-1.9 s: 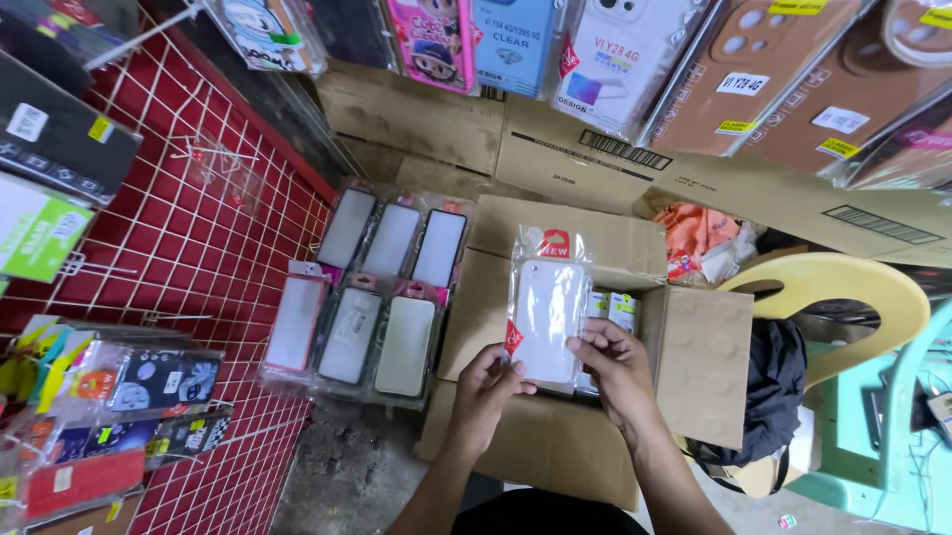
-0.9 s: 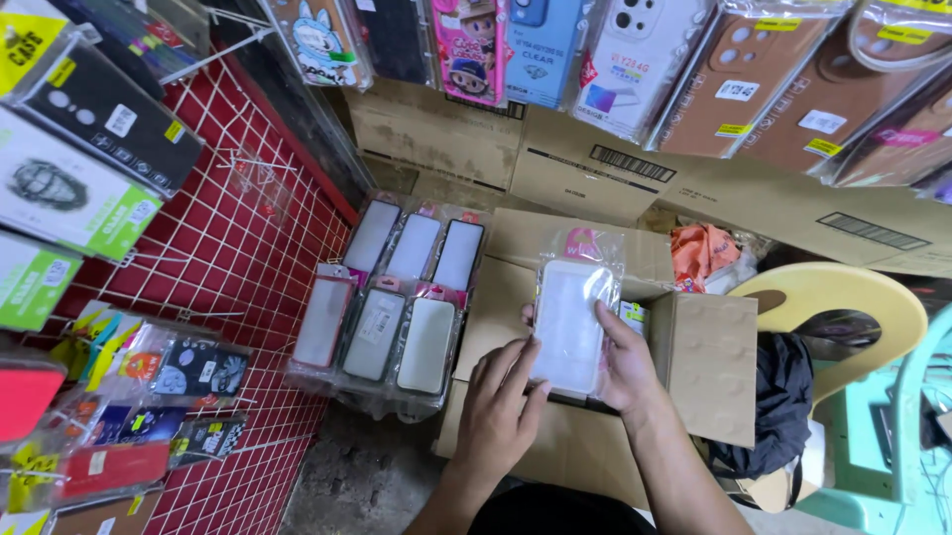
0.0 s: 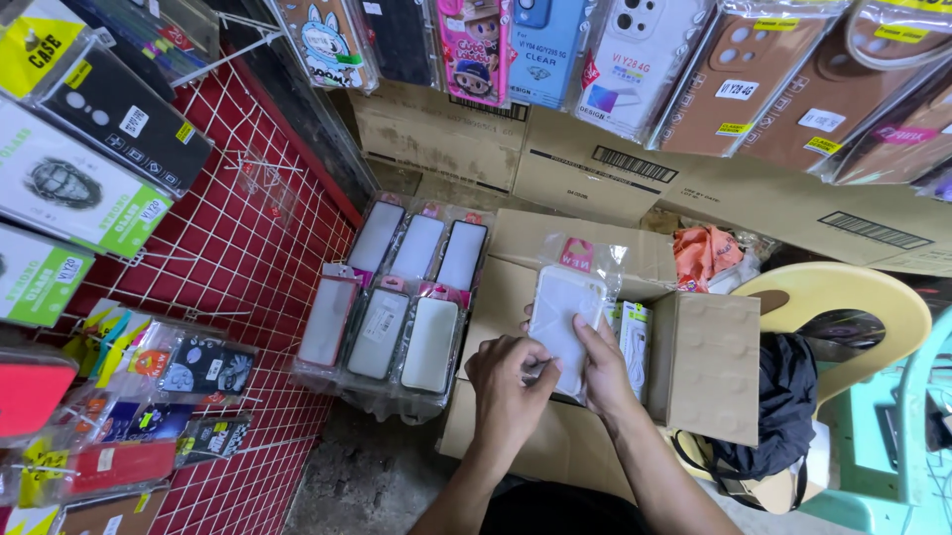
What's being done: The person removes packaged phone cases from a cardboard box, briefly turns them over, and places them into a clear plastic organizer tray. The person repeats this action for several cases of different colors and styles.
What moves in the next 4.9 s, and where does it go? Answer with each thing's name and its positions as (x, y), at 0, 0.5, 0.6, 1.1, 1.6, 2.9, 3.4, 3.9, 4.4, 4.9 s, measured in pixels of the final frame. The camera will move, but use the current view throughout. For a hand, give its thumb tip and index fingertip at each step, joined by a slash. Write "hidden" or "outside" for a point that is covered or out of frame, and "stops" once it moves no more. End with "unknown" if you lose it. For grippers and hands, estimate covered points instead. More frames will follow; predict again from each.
white-rimmed phone case: (564, 327) (566, 325) (565, 326) (586, 308) (575, 312) (576, 316) (562, 325) (568, 320) (570, 317) (567, 339)
clear sleeve with red NEW label: (567, 315) (569, 313) (568, 315) (582, 315) (576, 313) (578, 319) (563, 326) (568, 321) (572, 317) (570, 336)
left hand: (561, 366)/(545, 361) (563, 359)/(548, 354) (562, 359)/(551, 355) (567, 412)/(565, 410) (531, 373)/(537, 354) (550, 372)/(547, 363) (551, 368)/(547, 365) (551, 380)/(565, 356) (547, 378)/(553, 362) (532, 405)/(546, 392)
right hand: (580, 316)/(556, 292) (578, 314)/(560, 290) (577, 313)/(560, 289) (616, 278)/(553, 284) (619, 275)/(553, 274) (623, 291)/(560, 284) (603, 294)/(541, 292) (609, 288)/(552, 279) (617, 286)/(556, 272) (625, 278)/(556, 270)

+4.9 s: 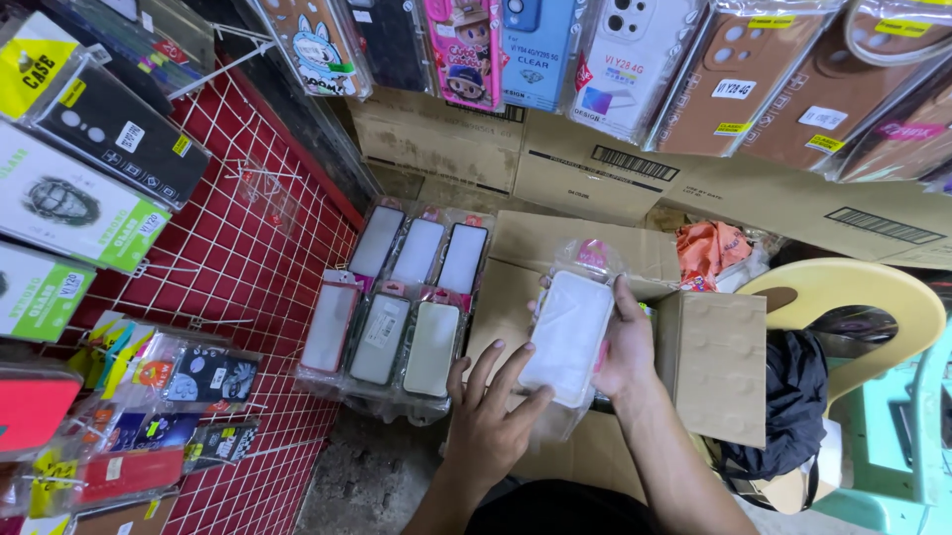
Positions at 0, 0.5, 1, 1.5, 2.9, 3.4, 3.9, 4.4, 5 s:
white-rimmed phone case: (567, 337) (563, 369) (535, 366) (519, 421) (515, 347) (410, 357) (380, 344) stops
clear sleeve with red NEW label: (570, 334) (585, 313) (579, 302) (592, 290) (520, 347) (415, 359) (383, 345) (377, 336) (377, 336)
left hand: (532, 404)/(545, 391) (519, 429)/(530, 417) (509, 398)/(488, 382) (483, 435)/(485, 424) (484, 382)/(479, 379) (377, 395)/(372, 393) (358, 377)/(343, 379) (336, 393)/(320, 390) (495, 339)/(491, 328)
right hand: (624, 275)/(555, 268) (649, 264)/(599, 252) (612, 289)/(585, 272) (616, 285)/(591, 278) (553, 322)/(548, 300) (436, 319)/(435, 313) (402, 305)/(402, 298) (408, 301)/(400, 270) (591, 339)/(597, 321)

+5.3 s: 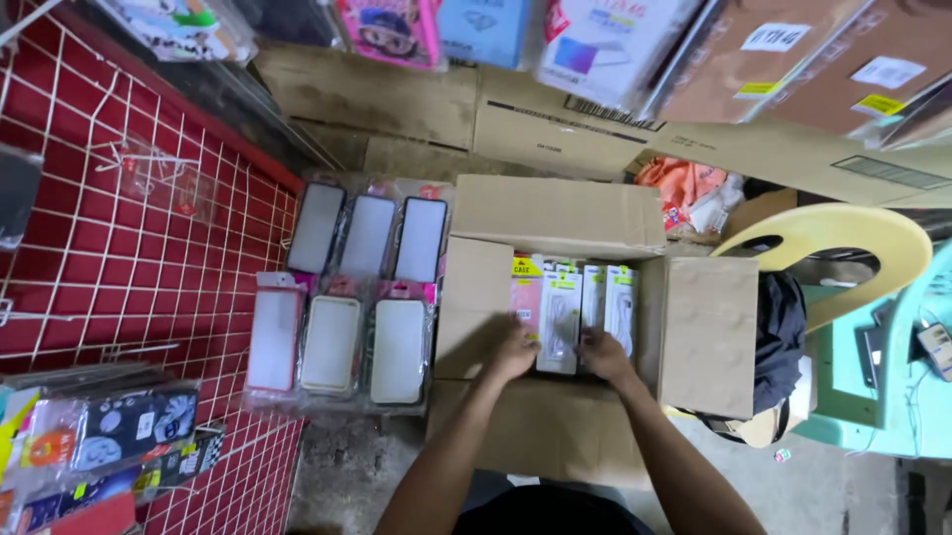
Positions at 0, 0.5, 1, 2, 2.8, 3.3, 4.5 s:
pink-rimmed phone case: (525, 306) (525, 306) (533, 315) (491, 341) (470, 350) (478, 348) (463, 384)
clear sleeve with yellow CASE header: (525, 297) (525, 297) (533, 305) (490, 318) (471, 345) (484, 328) (495, 304)
left hand: (535, 342)/(532, 328) (560, 356)/(510, 316) (543, 345)/(534, 340) (498, 438)/(488, 406) (457, 502)/(461, 497) (453, 455)/(443, 439) (423, 458)/(427, 445)
right hand: (577, 344)/(584, 328) (569, 357)/(580, 333) (565, 356)/(573, 335) (530, 310)/(454, 313) (515, 327)/(431, 319) (524, 337)/(439, 318) (570, 262)/(520, 287)

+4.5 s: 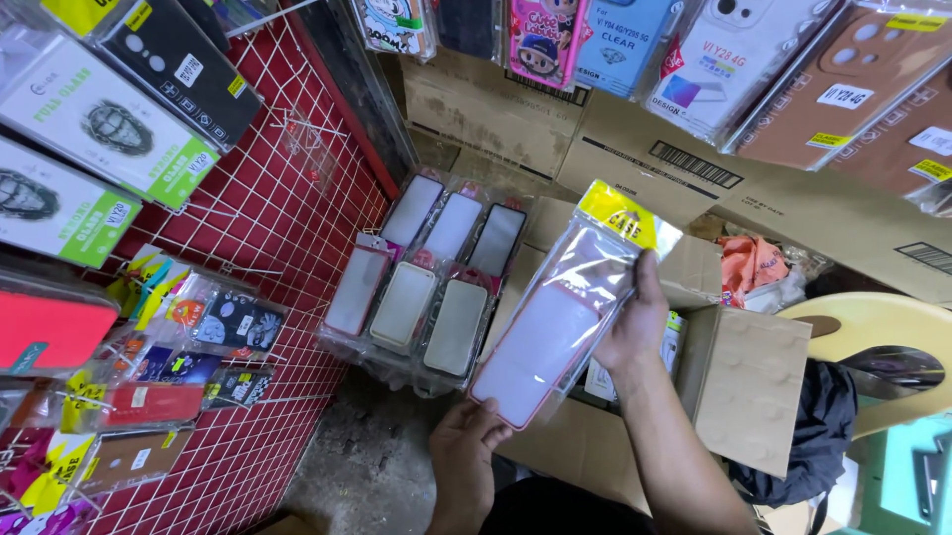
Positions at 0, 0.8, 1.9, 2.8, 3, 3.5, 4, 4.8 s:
pink-rimmed phone case: (535, 354) (540, 364) (552, 320) (530, 330) (508, 342) (466, 332) (459, 331) (465, 326)
clear sleeve with yellow CASE header: (576, 293) (574, 275) (558, 306) (536, 319) (513, 331) (468, 324) (461, 322) (468, 316)
left hand: (491, 404)/(495, 398) (503, 405)/(507, 396) (524, 363)/(500, 346) (492, 384)/(493, 379) (474, 392)/(474, 391) (444, 373)/(445, 383) (445, 376)/(419, 378) (514, 375)/(512, 370)
right hand: (654, 256)/(607, 268) (593, 278)/(573, 271) (577, 350)/(543, 320) (548, 348)/(532, 323) (550, 317)/(550, 287) (498, 295)/(498, 288) (491, 299)/(496, 274) (614, 360)/(621, 349)

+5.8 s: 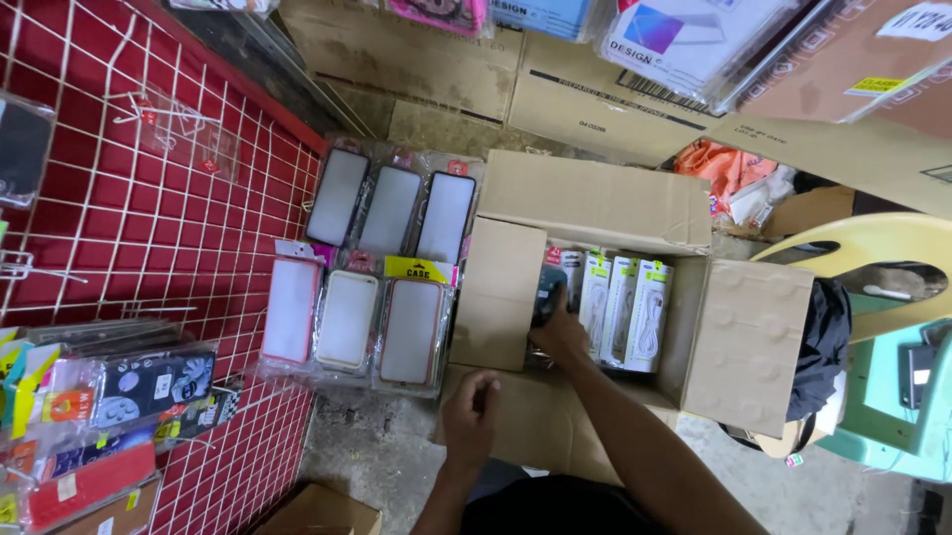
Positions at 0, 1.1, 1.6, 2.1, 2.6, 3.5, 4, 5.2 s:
teal-rimmed phone case: (549, 297) (517, 317) (498, 322) (494, 328) (493, 376) (441, 417) (461, 330) (444, 365)
clear sleeve with pink hang tab: (552, 290) (517, 301) (501, 308) (501, 305) (522, 286) (537, 238) (486, 312) (449, 363)
left hand: (496, 385)/(492, 376) (448, 421)/(449, 406) (479, 442)/(470, 426) (462, 404)/(458, 390) (460, 439)/(462, 422) (405, 472)/(409, 453) (431, 403)/(406, 371) (408, 425)/(404, 413)
right hand: (529, 335)/(571, 282) (576, 292)/(481, 309) (564, 308)/(459, 301) (563, 336)/(452, 319) (591, 310)/(528, 236) (554, 253)/(508, 251) (511, 399)/(486, 289) (480, 313)/(470, 283)

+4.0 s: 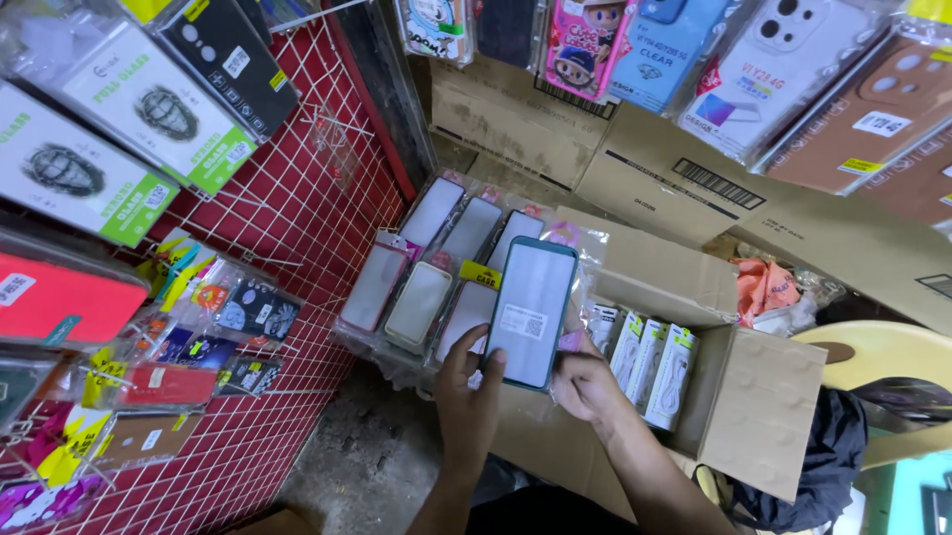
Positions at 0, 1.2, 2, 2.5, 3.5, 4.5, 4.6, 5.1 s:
teal-rimmed phone case: (530, 314) (503, 351) (368, 279) (377, 290) (377, 278) stops
clear sleeve with pink hang tab: (549, 309) (507, 351) (371, 279) (379, 289) (379, 277) stops
open cardboard box: (637, 373) (637, 373) (637, 373) (637, 373) (637, 373) (653, 348) (649, 344) (641, 347)
left hand: (501, 354)/(484, 329) (460, 397)/(457, 389) (331, 313)/(324, 313) (348, 321)/(336, 320) (474, 333)/(472, 317) (595, 368)/(567, 328) (573, 359)/(543, 318) (526, 337)/(505, 306)
right hand: (558, 378)/(552, 292) (544, 308)/(540, 284) (400, 242)/(395, 234) (397, 257)/(402, 239) (603, 316)/(605, 305) (646, 382)/(631, 363) (640, 377)/(621, 357) (579, 344)/(578, 346)

